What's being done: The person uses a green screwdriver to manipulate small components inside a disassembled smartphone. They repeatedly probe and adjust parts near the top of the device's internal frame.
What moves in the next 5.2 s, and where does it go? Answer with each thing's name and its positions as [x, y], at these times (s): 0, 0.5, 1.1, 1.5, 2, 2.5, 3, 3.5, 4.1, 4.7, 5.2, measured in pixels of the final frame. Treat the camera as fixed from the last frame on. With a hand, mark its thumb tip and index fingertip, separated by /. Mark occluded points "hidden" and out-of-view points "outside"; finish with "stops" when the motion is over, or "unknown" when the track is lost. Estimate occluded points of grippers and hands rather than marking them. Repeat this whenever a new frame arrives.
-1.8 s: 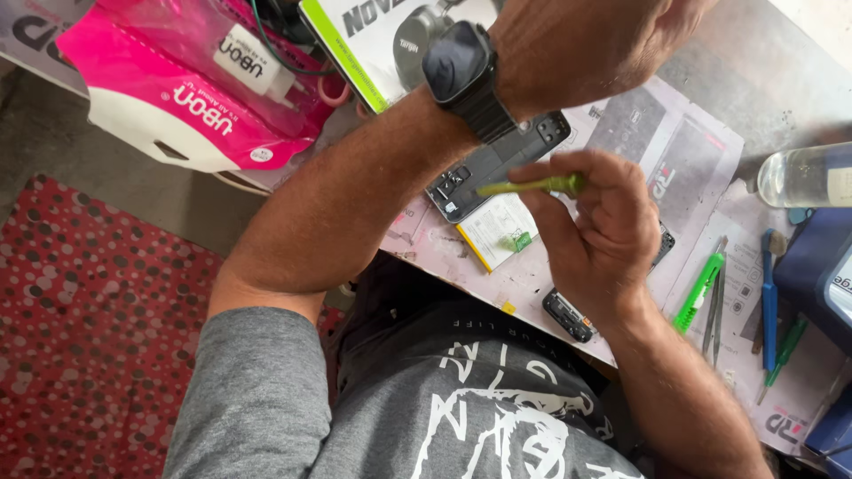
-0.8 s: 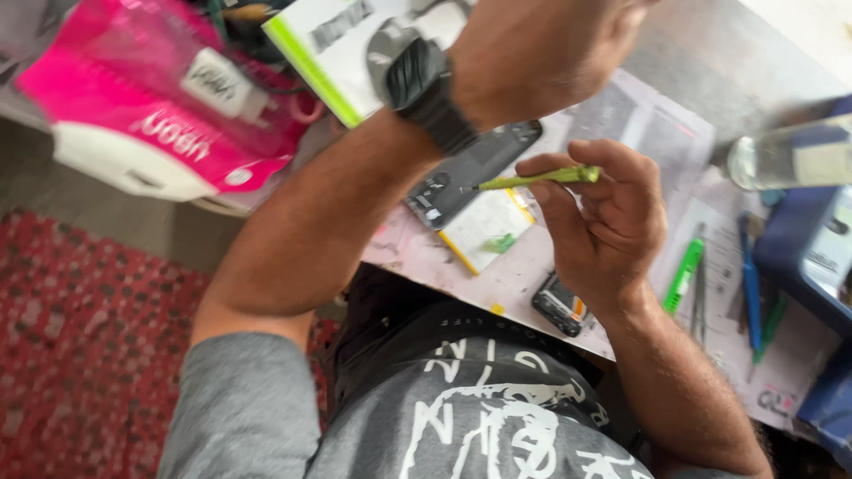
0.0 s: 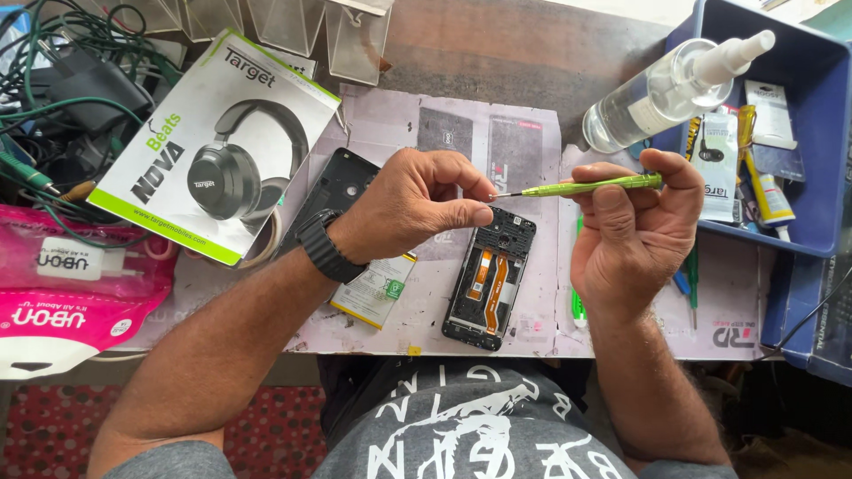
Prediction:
green screwdriver: [586, 186] [588, 192] [573, 212] [578, 210] [574, 210] [575, 218] [558, 223] [544, 223] stops
left hand: [488, 218]/[491, 203] [486, 217]/[483, 213] [491, 220]/[485, 217] [494, 223]/[486, 216] [488, 232]/[479, 206] [465, 256]/[478, 226] [490, 244]/[485, 223] stops
right hand: [614, 193]/[647, 165] [611, 197]/[646, 173] [592, 218]/[640, 190] [590, 213]/[635, 190] [585, 215]/[632, 194] [580, 224]/[617, 197] [559, 230]/[586, 201] [545, 230]/[570, 201] stops

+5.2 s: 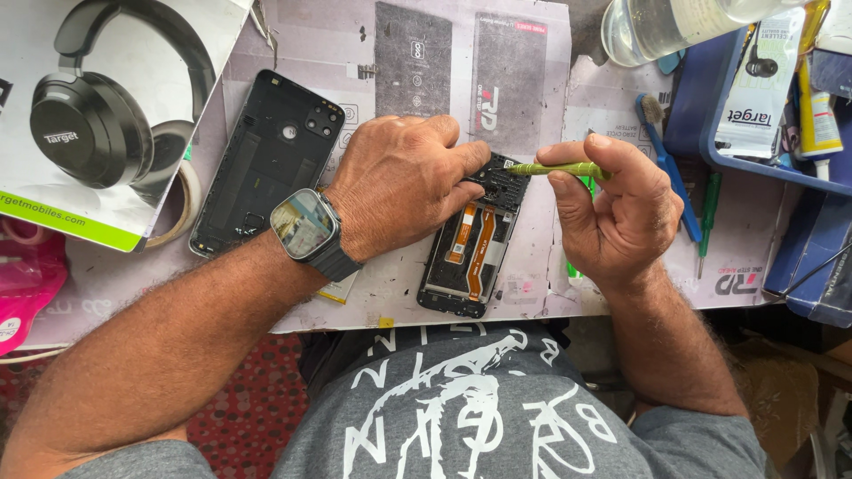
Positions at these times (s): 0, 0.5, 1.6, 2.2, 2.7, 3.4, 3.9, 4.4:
green screwdriver: [554, 169] [538, 179] [526, 176] [536, 166] [540, 172] [520, 169] [546, 161] [547, 157]
right hand: [556, 175]/[596, 142] [523, 184]/[553, 148] [526, 180]/[538, 152] [527, 171]/[541, 129] [532, 181]/[545, 143] [529, 162]/[530, 124] [523, 161]/[530, 123] [515, 157]/[531, 120]

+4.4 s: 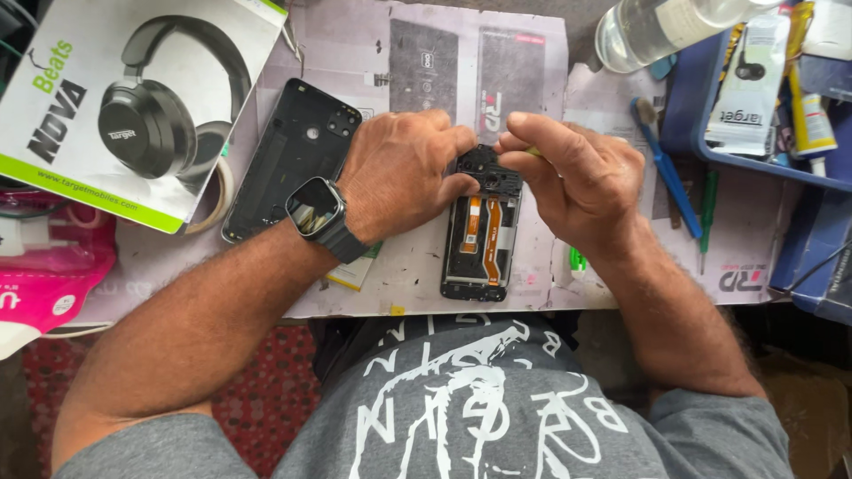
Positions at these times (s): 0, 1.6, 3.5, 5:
green screwdriver: [530, 150] [520, 158] [370, 187] [576, 164]
left hand: [475, 192]/[458, 162] [477, 192]/[471, 143] outside/[301, 23] [470, 184]/[462, 177]
right hand: [503, 153]/[513, 118] [512, 153]/[521, 114] [373, 186]/[375, 130] [571, 167]/[630, 107]

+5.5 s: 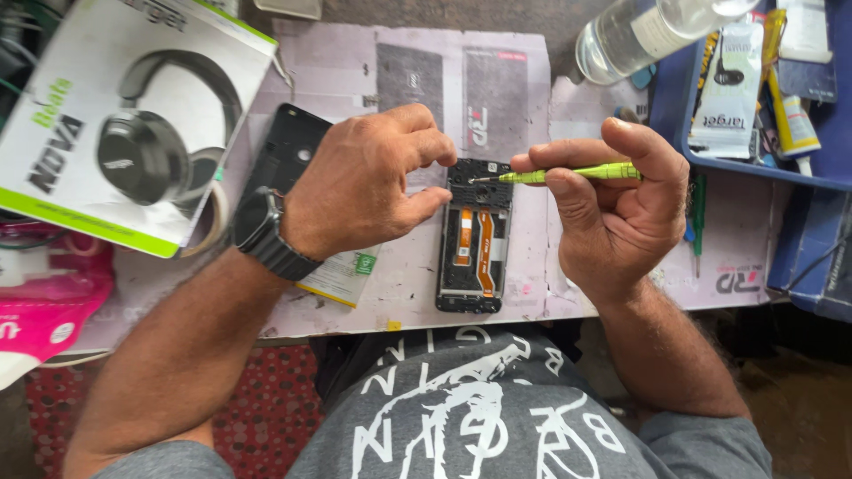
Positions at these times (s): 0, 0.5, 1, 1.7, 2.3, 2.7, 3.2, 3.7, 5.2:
green screwdriver: [562, 174] [551, 182] [540, 177] [527, 173] [526, 171] [530, 162] stops
left hand: [446, 196]/[449, 164] [438, 208]/[451, 179] [438, 204]/[452, 183] [439, 203]/[452, 184] [437, 202]/[452, 184] [438, 202]/[451, 181] [438, 206]/[452, 183] [438, 199]/[453, 180] [449, 206]/[444, 193]
right hand: [559, 178]/[610, 126] [537, 186]/[567, 154] [526, 181]/[555, 146] [520, 176]/[535, 140] [518, 179]/[528, 135] [530, 162]/[531, 124] [517, 166]/[532, 122] [519, 158]/[524, 113] [497, 162]/[516, 113]

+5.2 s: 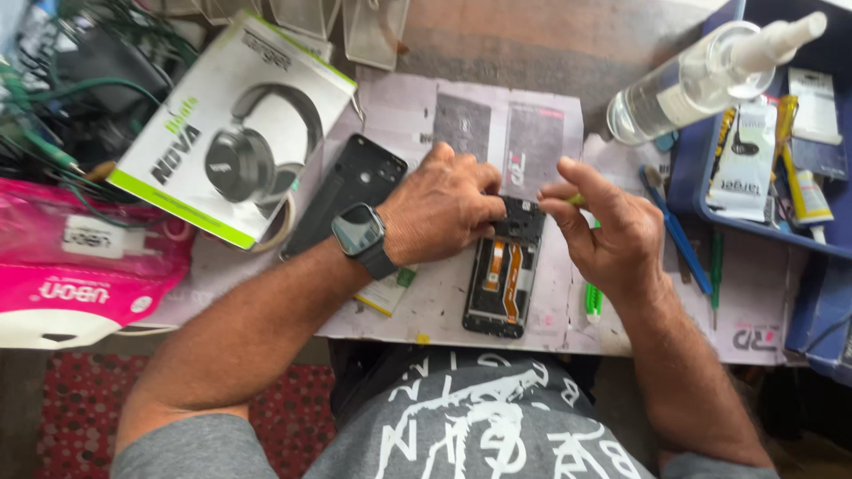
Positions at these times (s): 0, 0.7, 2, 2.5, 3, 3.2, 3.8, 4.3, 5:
green screwdriver: [567, 201] [566, 207] [373, 224] [359, 227] [397, 218] [484, 201] [585, 199] [588, 200] [513, 218]
right hand: [540, 201]/[561, 160] [554, 202]/[569, 172] [366, 223]/[361, 194] [354, 226]/[346, 192] [394, 216]/[403, 179] [484, 199]/[513, 159] [593, 195]/[631, 160] [595, 201]/[634, 160] [500, 217]/[511, 185]

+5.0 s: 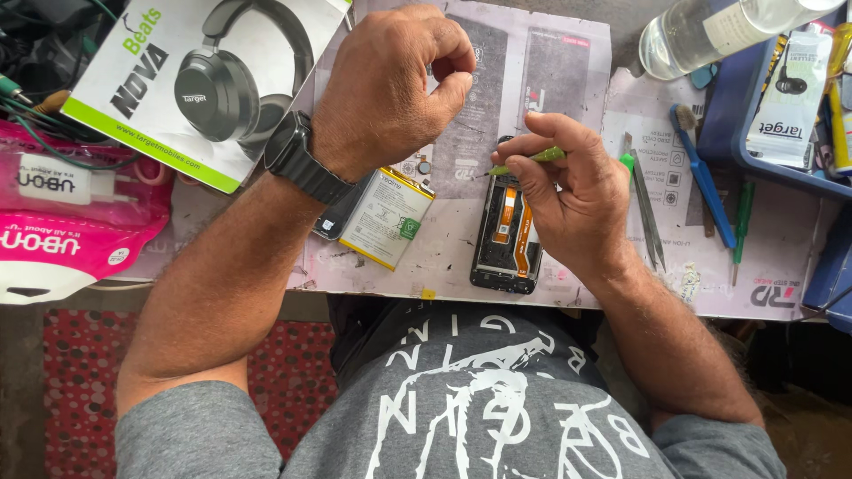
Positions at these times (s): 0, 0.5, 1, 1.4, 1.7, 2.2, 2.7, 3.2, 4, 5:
green screwdriver: [530, 160] [574, 145] [607, 142] [612, 142] [621, 150] [620, 148] [614, 153] [629, 158] [592, 159] [575, 159]
left hand: [465, 76]/[461, 72] [463, 125]/[469, 124] [505, 170]/[510, 150] [506, 166]/[506, 159] [507, 166]/[505, 161] [505, 165]/[504, 160] [509, 161]/[504, 159] [491, 165]/[505, 141] [486, 182]/[503, 142] [489, 187]/[485, 155]
right hand: [515, 158]/[532, 118] [565, 142]/[595, 104] [610, 141]/[650, 97] [616, 141]/[659, 96] [623, 153]/[680, 99] [623, 150]/[680, 97] [615, 145]/[674, 109] [626, 157]/[683, 110] [586, 164]/[625, 117] [570, 163]/[602, 120]

